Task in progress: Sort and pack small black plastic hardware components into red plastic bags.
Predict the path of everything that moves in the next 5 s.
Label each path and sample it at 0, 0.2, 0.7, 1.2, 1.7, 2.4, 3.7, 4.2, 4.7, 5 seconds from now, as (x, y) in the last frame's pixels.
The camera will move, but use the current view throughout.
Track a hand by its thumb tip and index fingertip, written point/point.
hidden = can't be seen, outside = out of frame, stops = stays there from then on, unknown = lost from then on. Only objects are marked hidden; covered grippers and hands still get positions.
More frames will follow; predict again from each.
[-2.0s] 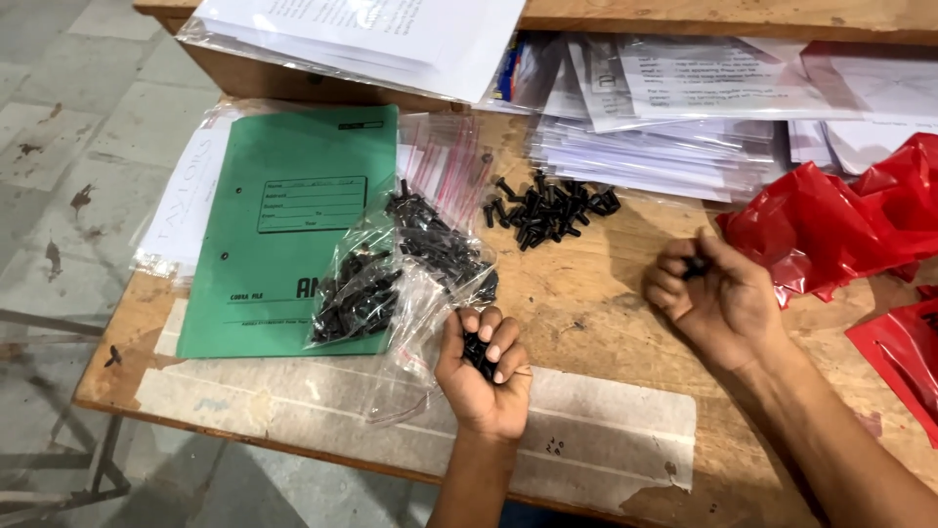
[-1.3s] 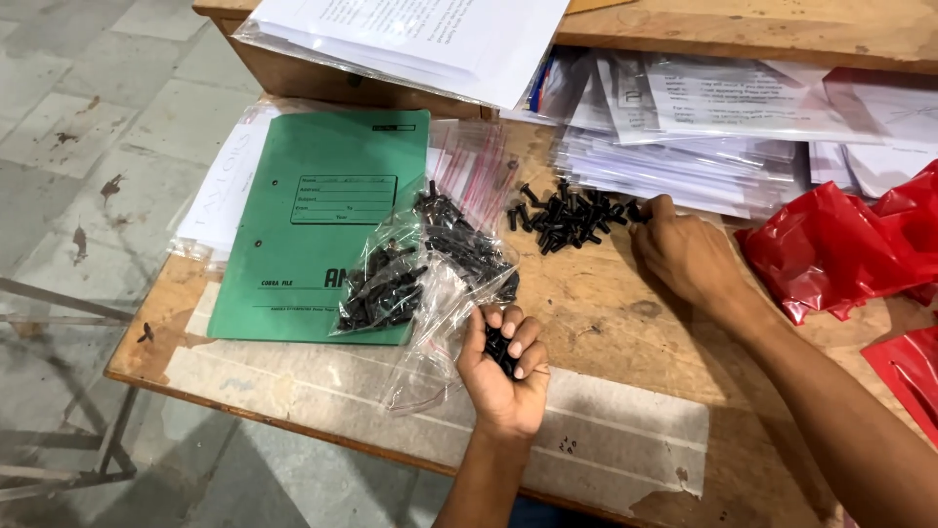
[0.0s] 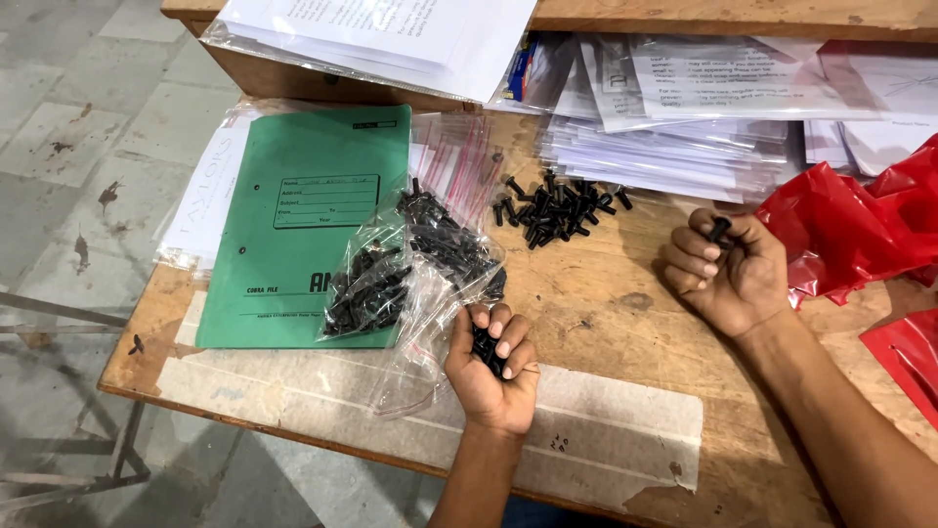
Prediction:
handful of black screws: (488, 349) (488, 350) (507, 348) (572, 346) (623, 358) (703, 400) (686, 423) (601, 421) (681, 425) (738, 427)
small bunch of black screws: (718, 232) (687, 260) (659, 268) (655, 274) (714, 296) (824, 354) (815, 384) hidden hidden hidden
left hand: (459, 309)/(479, 327) (460, 310)/(480, 328) (483, 310)/(502, 290) (539, 309)/(569, 264) (585, 310)/(629, 273) (655, 342)/(707, 302) (651, 365)/(697, 317) (567, 421)/(595, 376) (553, 499)/(582, 451) (718, 356)/(747, 322)
right hand: (717, 219)/(710, 235) (713, 219)/(687, 235) (756, 210)/(629, 216) (753, 215)/(623, 223) (820, 238)/(693, 236) outside/(807, 291) outside/(821, 318) (646, 374)/(634, 348) (629, 394)/(613, 364) (778, 365)/(738, 329)

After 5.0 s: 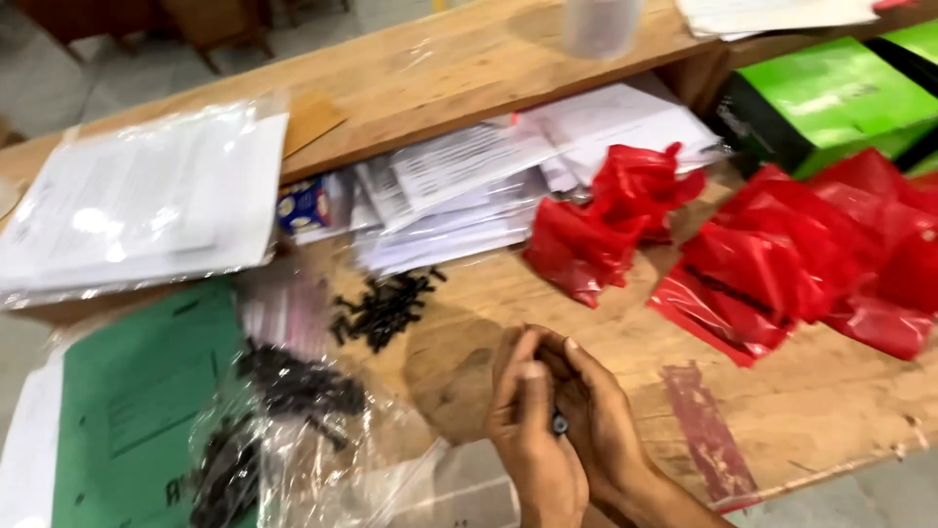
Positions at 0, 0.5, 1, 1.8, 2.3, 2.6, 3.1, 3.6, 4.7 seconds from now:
handful of black screws: (558, 422) (739, 391) (764, 428) (695, 430) (711, 422) (672, 419) (661, 438) (685, 459) (638, 421)
red plastic hardware bag: (728, 296) (728, 296) (770, 310) (568, 336) (577, 350) (555, 356) (543, 357) (545, 361) (555, 375)
left hand: (508, 373)/(528, 333) (752, 326)/(751, 290) (803, 276)/(797, 255) (563, 381)/(591, 347) (597, 381)/(579, 367) (592, 398)/(583, 381) (589, 401)/(592, 367) (569, 397)/(570, 348) (604, 390)/(596, 380)
right hand: (576, 355)/(545, 335) (718, 350)/(676, 340) (783, 386)/(739, 371) (706, 384)/(660, 381) (723, 367)/(667, 367) (680, 371)/(626, 376) (672, 389)/(619, 393) (691, 407)/(634, 406) (647, 382)/(624, 383)

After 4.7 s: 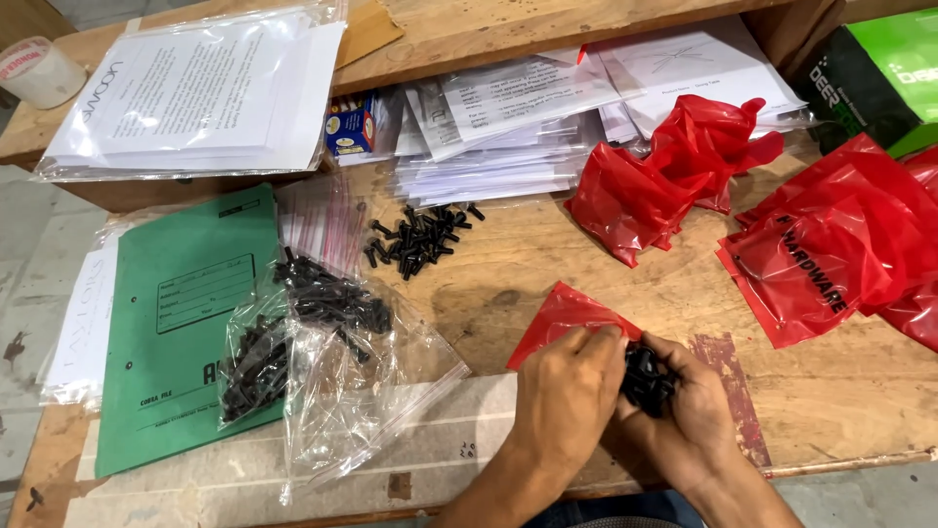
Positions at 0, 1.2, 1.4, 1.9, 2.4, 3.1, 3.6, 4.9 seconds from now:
handful of black screws: (646, 378) (576, 323) (562, 311) (550, 312) hidden hidden hidden hidden
red plastic hardware bag: (569, 326) (586, 309) (577, 316) (556, 313) (591, 244) (587, 232) (598, 236) (598, 236)
left hand: (619, 342)/(612, 332) (582, 298)/(580, 288) (552, 291)/(551, 281) (530, 306)/(528, 286) (579, 319)/(548, 280) (596, 289)/(585, 235) (476, 349)/(451, 307) (479, 298)/(493, 287)
right hand: (660, 342)/(637, 341) (647, 271)/(589, 280) (646, 306)/(602, 289) (591, 342)/(582, 307) (630, 231)/(635, 231) (667, 281)/(675, 255) (540, 317)/(530, 289) (529, 269)/(521, 252)

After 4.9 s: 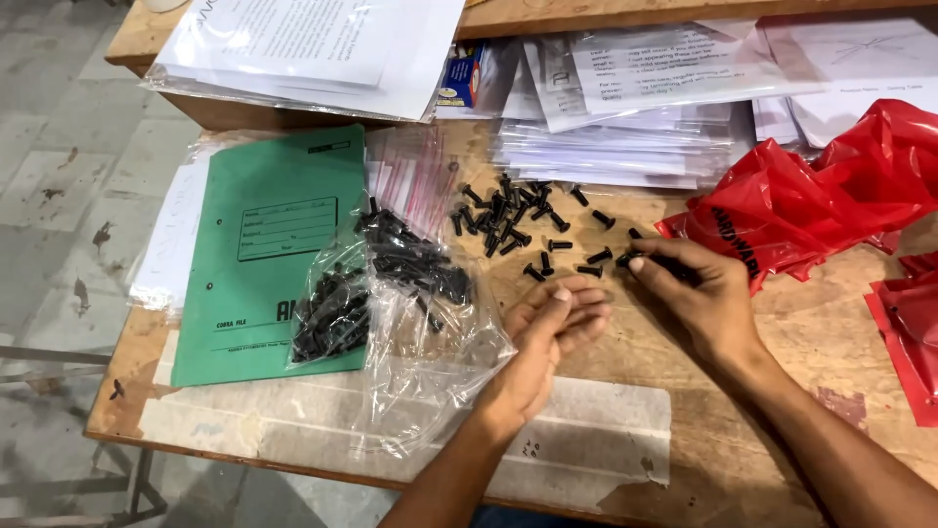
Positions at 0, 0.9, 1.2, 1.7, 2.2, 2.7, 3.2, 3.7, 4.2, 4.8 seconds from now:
handful of black screws: hidden (532, 342) (538, 350) (550, 344) (553, 340) (546, 337) (515, 313) (489, 293) (481, 284) (479, 282)
left hand: (573, 296)/(588, 285) (484, 319)/(528, 277) (480, 325)/(533, 277) (527, 323)/(546, 279) (502, 322)/(550, 279) (475, 326)/(545, 276) (545, 236)/(598, 244) (491, 254)/(527, 257) (463, 241)/(513, 241) (457, 241)/(508, 239)
right hand: (635, 273)/(627, 252) (587, 306)/(574, 277) (584, 322)/(578, 295) (622, 293)/(615, 275) (645, 254)/(623, 240) (626, 277)/(613, 272) (587, 327)/(574, 308) (618, 270)/(613, 248) (632, 228)/(655, 216) (666, 184)/(620, 203)

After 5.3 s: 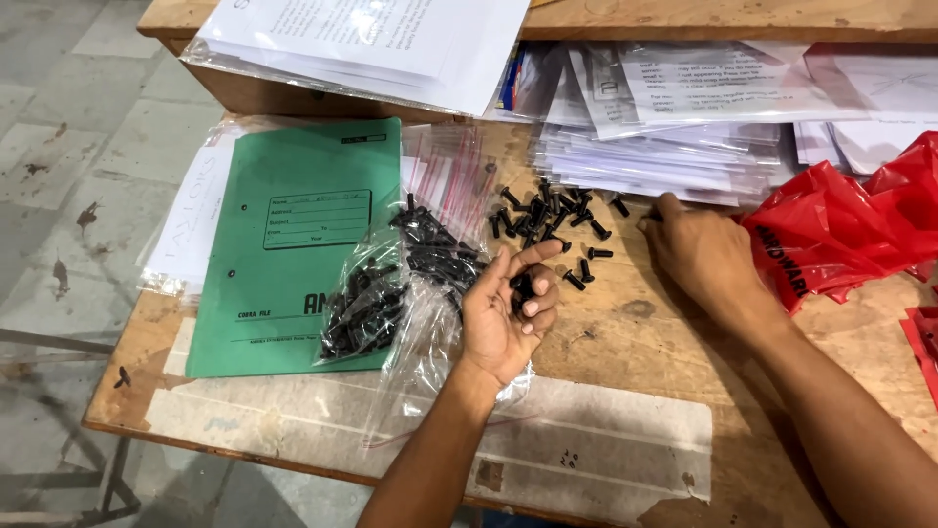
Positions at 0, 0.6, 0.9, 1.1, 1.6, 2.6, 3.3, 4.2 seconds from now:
handful of black screws: (522, 290) (519, 291) (520, 290) (528, 290) (548, 292) (544, 292) (500, 283) (499, 286)
small bunch of black screws: (677, 248) (686, 245) (691, 243) (680, 259) (676, 255) (636, 260) hidden hidden
left hand: (502, 246)/(556, 250) (501, 247)/(555, 250) (504, 247)/(556, 251) (507, 252)/(562, 255) (476, 251)/(569, 243) (472, 257)/(560, 244) (474, 250)/(503, 255) (469, 251)/(502, 260)
right hand: (649, 217)/(661, 208) (630, 215)/(650, 217) (679, 244)/(668, 264) (721, 236)/(676, 234) (767, 214)/(659, 215) (666, 228)/(612, 231) (608, 224)/(612, 206) (593, 285)/(573, 261)

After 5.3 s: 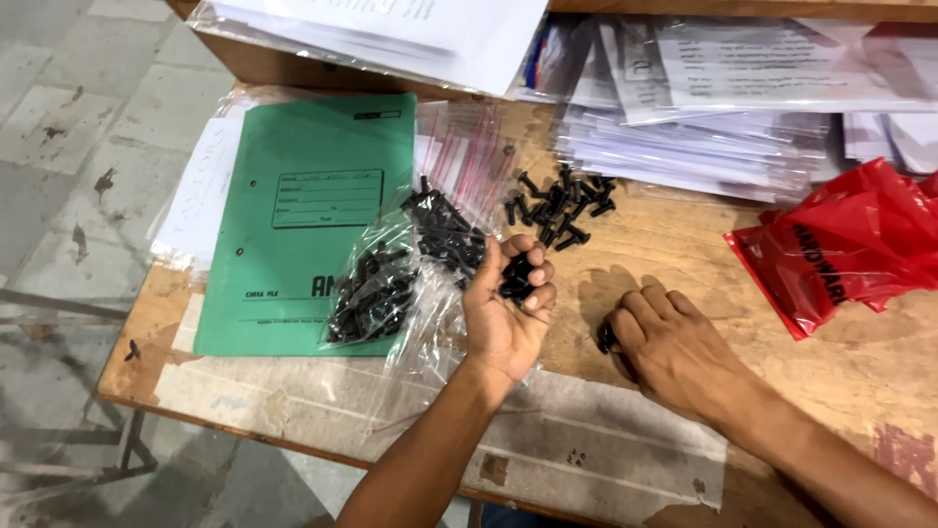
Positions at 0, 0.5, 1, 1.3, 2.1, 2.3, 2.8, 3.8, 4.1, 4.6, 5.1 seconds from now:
handful of black screws: (516, 277) (541, 295) (574, 310) (578, 310) (572, 314) (571, 314) (548, 281) (583, 305) (561, 301) (517, 290) (516, 294)
small bunch of black screws: (607, 337) (666, 285) (646, 297) (646, 306) (644, 310) (637, 307) (640, 297) hidden hidden hidden hidden
left hand: (486, 240)/(523, 248) (536, 257)/(562, 267) (617, 306)/(630, 295) (623, 308)/(626, 300) (626, 308)/(627, 284) (616, 296)/(617, 266) (498, 241)/(560, 228) (531, 269)/(587, 255) (527, 272)/(569, 259) (485, 255)/(520, 265) (486, 248)/(513, 280)
right hand: (626, 348)/(621, 325) (676, 289)/(662, 298) (656, 306)/(631, 299) (659, 295)/(626, 296) (700, 261)/(615, 284) (703, 257)/(612, 281) (749, 247)/(614, 272) (625, 257)/(600, 269) (595, 266)/(567, 268) (558, 275)/(540, 227) (612, 233)/(614, 213)

